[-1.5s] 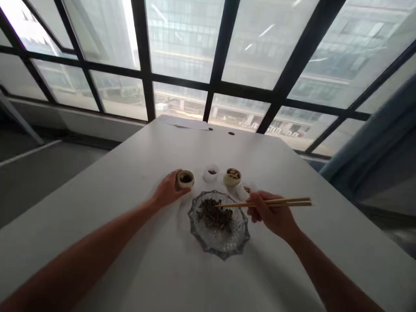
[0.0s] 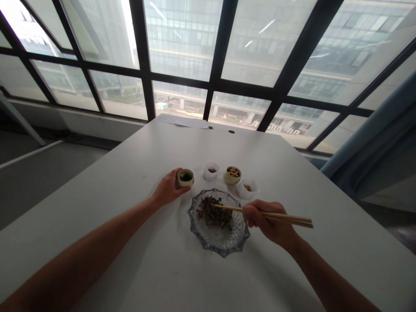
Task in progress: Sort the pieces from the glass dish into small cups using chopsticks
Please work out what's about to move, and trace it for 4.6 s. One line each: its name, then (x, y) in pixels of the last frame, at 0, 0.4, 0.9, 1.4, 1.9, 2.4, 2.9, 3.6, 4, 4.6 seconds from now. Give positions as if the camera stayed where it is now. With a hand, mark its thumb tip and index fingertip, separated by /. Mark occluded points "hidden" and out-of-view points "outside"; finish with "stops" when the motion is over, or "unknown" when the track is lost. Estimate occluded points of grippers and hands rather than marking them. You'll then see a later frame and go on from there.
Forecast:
wooden chopsticks: (263, 214) (263, 198) (213, 184) (243, 198) (241, 191) (257, 204) (255, 211) (256, 199) (253, 219) (236, 195)
scalloped glass dish: (219, 222) (219, 222) (219, 222) (219, 222) (219, 208) stops
right hand: (245, 205)/(244, 216) (265, 185)/(254, 195) (202, 179)/(202, 185) (246, 186)/(234, 197) (242, 181)/(233, 191) (247, 195)/(246, 208) (245, 203)/(241, 210) (253, 189)/(243, 197) (240, 214)/(238, 212) (227, 186)/(221, 194)

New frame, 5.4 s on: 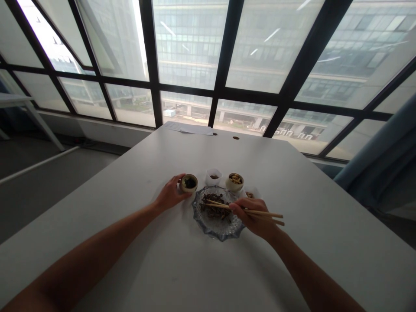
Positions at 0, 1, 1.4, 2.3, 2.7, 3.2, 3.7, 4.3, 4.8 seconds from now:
wooden chopsticks: (242, 210) (249, 204) (255, 198) (253, 191) (265, 197) (253, 211) (265, 207) (265, 225) (222, 195)
left hand: (190, 193)/(186, 175) (190, 190)/(184, 174) (196, 179)/(188, 165) (213, 182)/(215, 163) (214, 182)/(213, 164) (197, 179)/(194, 170) (189, 189)/(181, 172) (189, 190)/(184, 175) (189, 193)/(187, 176)
right hand: (231, 204)/(234, 214) (247, 191)/(240, 202) (260, 186)/(249, 196) (246, 181)/(241, 189) (261, 185)/(251, 195) (239, 204)/(239, 211) (263, 195)/(253, 203) (254, 217)/(249, 221) (209, 192)/(209, 195)

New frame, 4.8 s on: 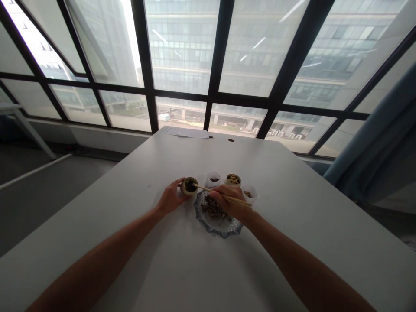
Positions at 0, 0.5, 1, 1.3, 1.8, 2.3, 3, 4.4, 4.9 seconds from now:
wooden chopsticks: (223, 195) (248, 197) (244, 207) (250, 201) (262, 206) (254, 216) (247, 198) (257, 202) (261, 218)
left hand: (190, 195)/(187, 178) (190, 195)/(186, 178) (190, 194)/(185, 178) (190, 194)/(185, 179) (191, 194)/(185, 179) (191, 194)/(186, 180) (191, 194)/(186, 179) (189, 192)/(183, 178) (216, 182)/(212, 166)
right hand: (210, 192)/(210, 196) (241, 184)/(234, 197) (233, 203)/(232, 209) (244, 192)/(240, 203) (261, 196)/(251, 203) (246, 207)/(238, 211) (239, 186)/(231, 197) (261, 189)/(251, 199) (255, 211)/(247, 215)

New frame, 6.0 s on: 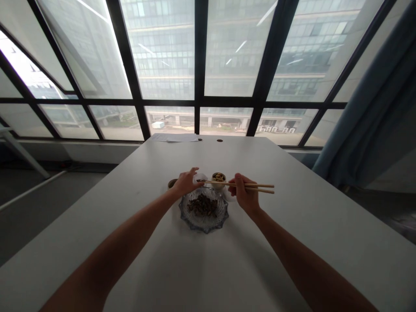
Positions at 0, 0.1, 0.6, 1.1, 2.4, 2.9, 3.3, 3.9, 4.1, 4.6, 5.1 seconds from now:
wooden chopsticks: (239, 185) (242, 190) (240, 197) (234, 201) (232, 206) (228, 212) (229, 212) (232, 213) (232, 213) (230, 213) (234, 212)
left hand: (203, 184)/(199, 169) (202, 184)/(198, 170) (177, 187)/(174, 178) stops
right hand: (236, 173)/(229, 184) (236, 178)/(231, 190) (230, 189)/(230, 201) (221, 196)/(228, 209) (222, 196)/(226, 211) (217, 205)/(225, 217) (217, 204)/(225, 216) (220, 204)/(226, 214) (220, 204)/(226, 215) (218, 203)/(228, 217) (222, 204)/(231, 217)

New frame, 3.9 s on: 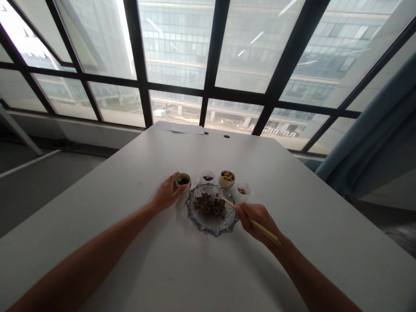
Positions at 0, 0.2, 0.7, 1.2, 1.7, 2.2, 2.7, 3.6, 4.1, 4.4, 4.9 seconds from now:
wooden chopsticks: (248, 218) (247, 219) (246, 219) (252, 219) (248, 220) (258, 210) (252, 225) (230, 184) (245, 199) (253, 198) (256, 195)
right hand: (235, 207)/(239, 219) (234, 208)/(238, 219) (233, 207)/(242, 222) (238, 208)/(246, 224) (234, 210)/(245, 224) (245, 198)/(244, 213) (243, 219)/(238, 217) (223, 175)/(217, 185) (234, 188)/(235, 203) (243, 188)/(240, 202) (250, 182)/(245, 196)

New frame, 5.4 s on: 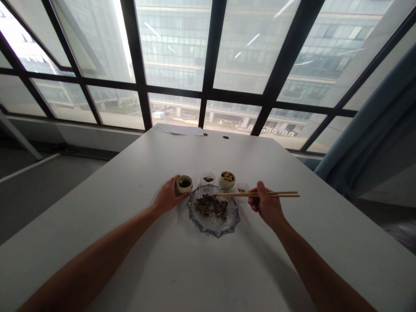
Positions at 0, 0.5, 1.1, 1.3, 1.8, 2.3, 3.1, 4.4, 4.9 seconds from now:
wooden chopsticks: (256, 194) (247, 186) (251, 194) (241, 192) (244, 197) (240, 209) (242, 211) (254, 206) (255, 202)
right hand: (258, 180)/(250, 193) (242, 174)/(236, 183) (235, 185)/(242, 203) (229, 184)/(233, 199) (233, 188)/(233, 202) (228, 203)/(229, 213) (233, 203)/(230, 214) (256, 197)/(244, 202) (261, 191)/(247, 198)

